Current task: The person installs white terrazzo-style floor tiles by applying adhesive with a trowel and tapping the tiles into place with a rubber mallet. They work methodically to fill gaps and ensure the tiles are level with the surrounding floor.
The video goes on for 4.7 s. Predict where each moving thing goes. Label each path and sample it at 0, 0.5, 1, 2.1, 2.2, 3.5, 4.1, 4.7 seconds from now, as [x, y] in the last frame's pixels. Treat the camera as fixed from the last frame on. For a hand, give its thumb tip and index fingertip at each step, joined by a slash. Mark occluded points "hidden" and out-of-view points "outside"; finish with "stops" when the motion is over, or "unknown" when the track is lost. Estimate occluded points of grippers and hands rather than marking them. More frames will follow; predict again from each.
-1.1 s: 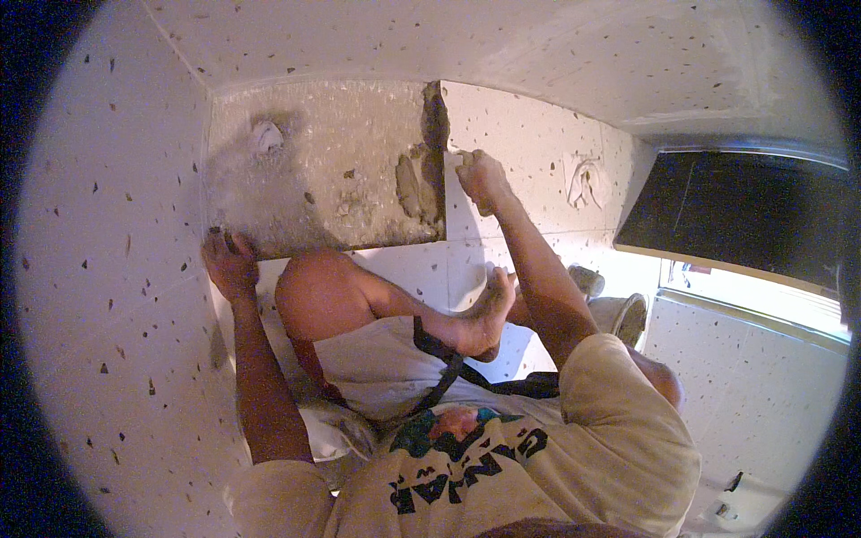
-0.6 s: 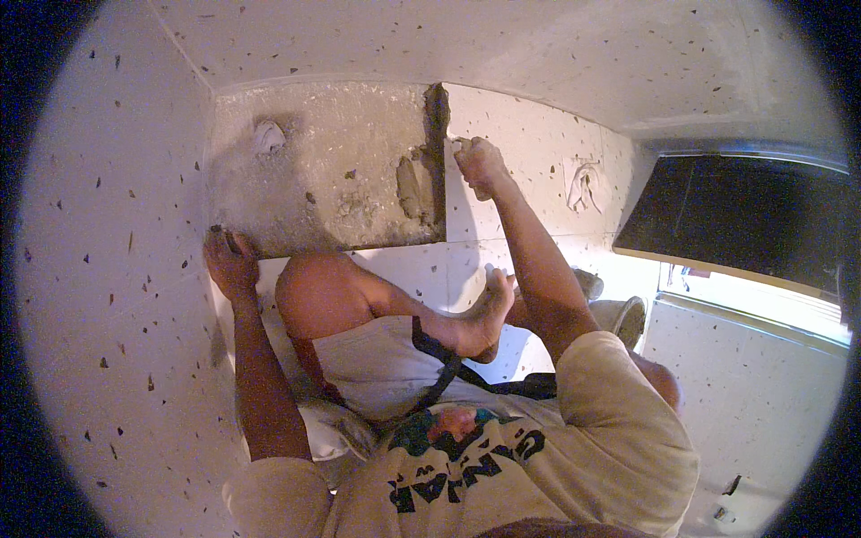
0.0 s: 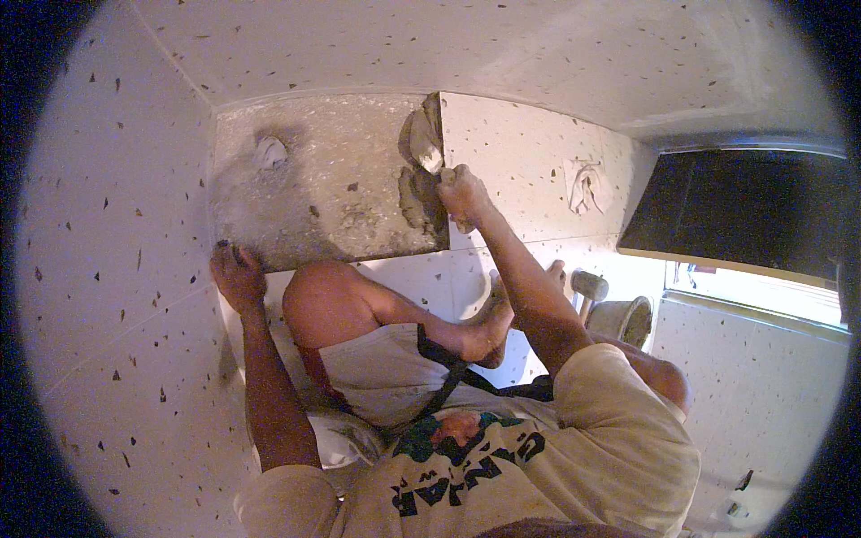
pointed metal trowel with wooden handle: [430, 159] [420, 156] [423, 144] [467, 172] [513, 199] [665, 324] [502, 143] [538, 229]
left hand: [241, 250]/[225, 246] [239, 251]/[221, 249] [241, 251]/[225, 248] [234, 248]/[222, 247] [220, 243]/[211, 246] [228, 243]/[216, 241] [234, 243]/[220, 241] [235, 246]/[220, 244]
right hand: [438, 179]/[448, 179] [425, 175]/[430, 172] [419, 165]/[423, 162] [471, 220]/[489, 203] [511, 246]/[527, 229] [649, 360]/[656, 354] [527, 193]/[534, 178] [537, 243]/[531, 254]

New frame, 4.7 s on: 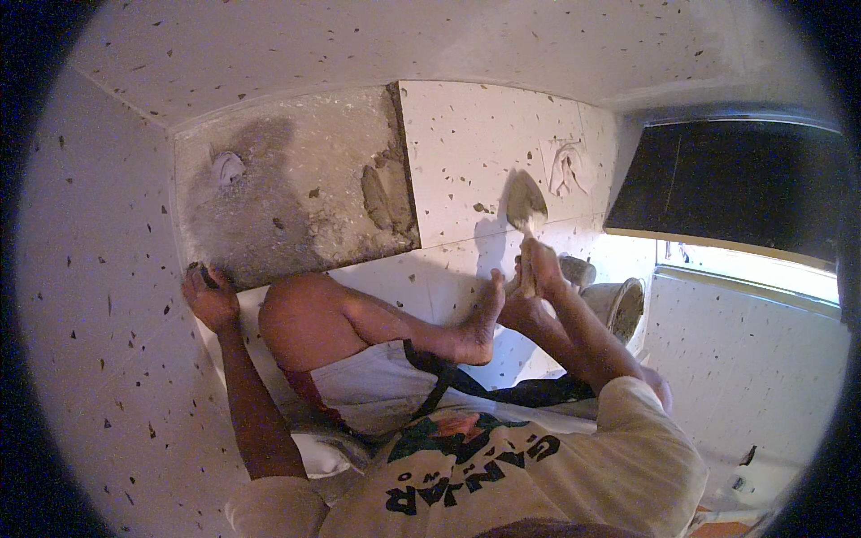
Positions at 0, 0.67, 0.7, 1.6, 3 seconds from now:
pointed metal trowel with wooden handle: [527, 221] [442, 118] [442, 116] [422, 98] [421, 123]
right hand: [526, 236]/[521, 248] [474, 158]/[484, 141] [475, 151]/[483, 134] [452, 102]/[460, 103] [455, 129]/[459, 126]

